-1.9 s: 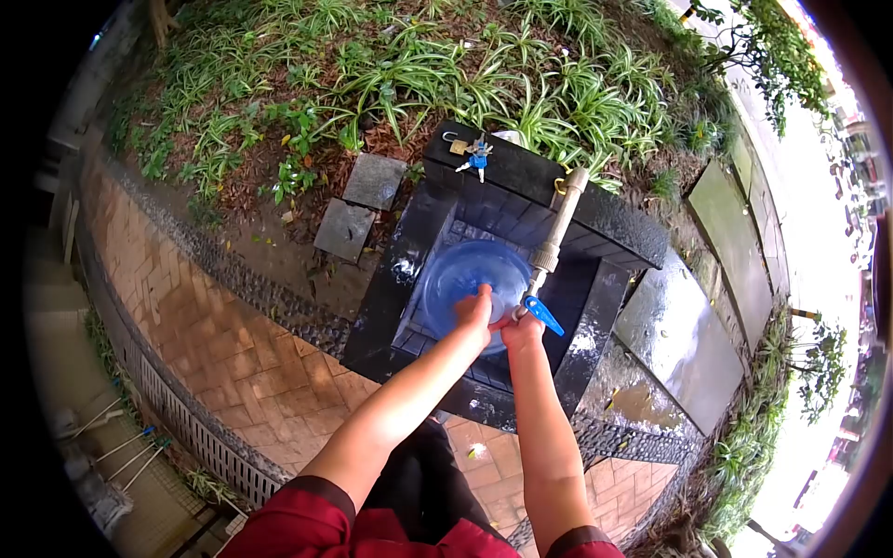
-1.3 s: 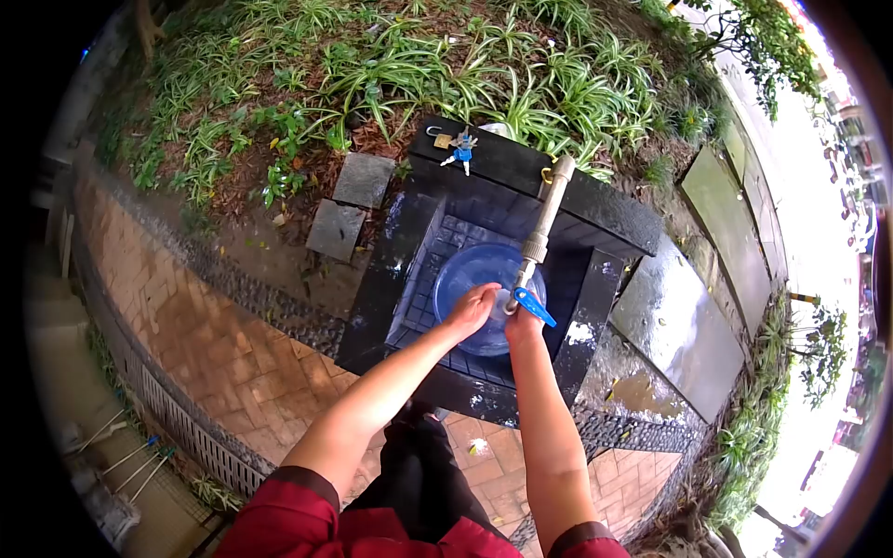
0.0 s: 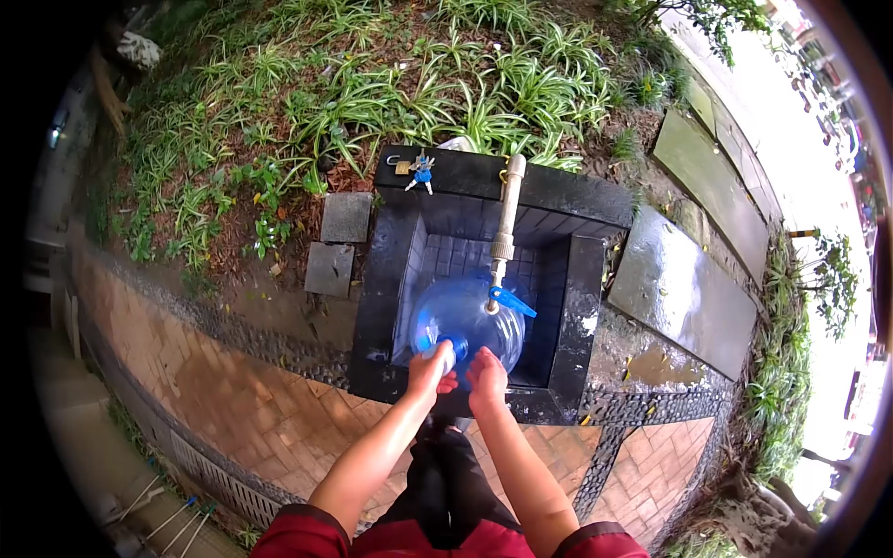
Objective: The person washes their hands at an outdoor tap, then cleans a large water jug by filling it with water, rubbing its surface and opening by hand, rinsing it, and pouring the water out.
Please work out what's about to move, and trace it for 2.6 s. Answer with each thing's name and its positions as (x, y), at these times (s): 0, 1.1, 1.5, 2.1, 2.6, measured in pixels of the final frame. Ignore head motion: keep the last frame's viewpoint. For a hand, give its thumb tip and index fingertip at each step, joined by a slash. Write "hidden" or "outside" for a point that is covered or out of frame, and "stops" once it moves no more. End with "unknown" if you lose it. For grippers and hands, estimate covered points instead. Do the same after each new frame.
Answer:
large clear blue water jug: (467, 325) (433, 347) (419, 388) (349, 490) outside
left hand: (451, 342)/(444, 355) (425, 356)/(404, 360) (362, 413)/(346, 403) (157, 476)/(187, 482) (228, 366)/(259, 402)
right hand: (483, 353)/(481, 346) (528, 317)/(543, 302) (475, 434)/(467, 434) (544, 458)/(531, 430) unknown

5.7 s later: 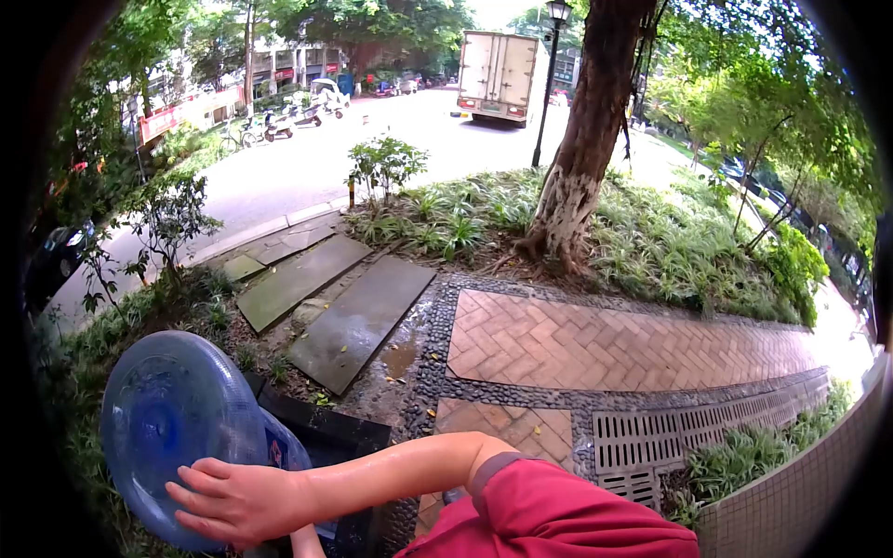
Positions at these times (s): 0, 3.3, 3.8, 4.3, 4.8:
large clear blue water jug: (202, 444) (678, 305) (631, 296) (598, 296) (560, 301)
right hand: (242, 545)/(187, 510) (711, 339)/(732, 300) (699, 322)/(718, 280) (680, 323)/(696, 277) (640, 322)/(629, 297)

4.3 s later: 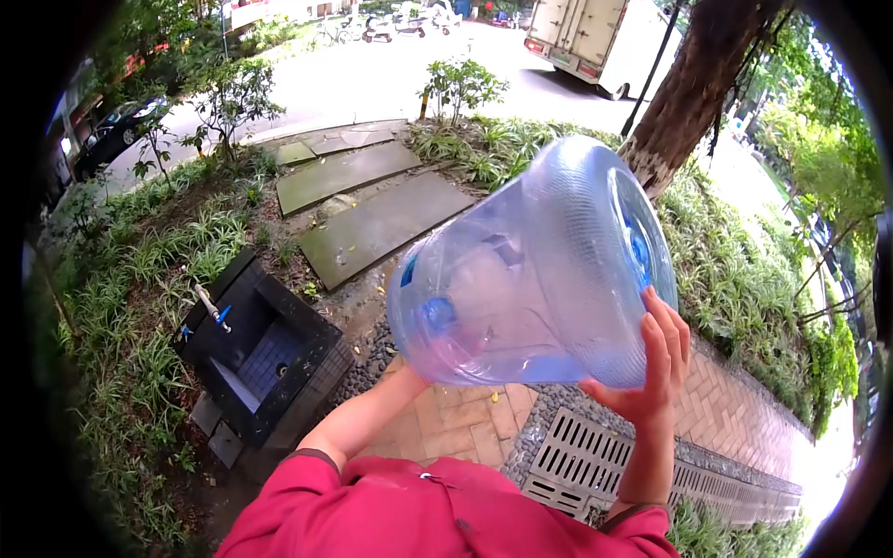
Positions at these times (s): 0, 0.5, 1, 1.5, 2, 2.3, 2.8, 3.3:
large clear blue water jug: (530, 276) (454, 259) (407, 248) (454, 283) (484, 334) (486, 338) (424, 325) (335, 323)
left hand: (444, 330)/(462, 316) (455, 352)/(488, 353) (429, 343)/(461, 343) (392, 339)/(425, 332) (338, 345)/(356, 345) (361, 365)/(375, 358) (366, 364)/(381, 351) (247, 380)/(261, 378)
right hand: (581, 372)/(642, 314) (418, 328)/(391, 276) (366, 370)/(319, 312) (496, 355)/(527, 280) (613, 344)/(642, 307) (606, 372)/(659, 323) (516, 426)/(578, 347) (480, 291)/(503, 248)

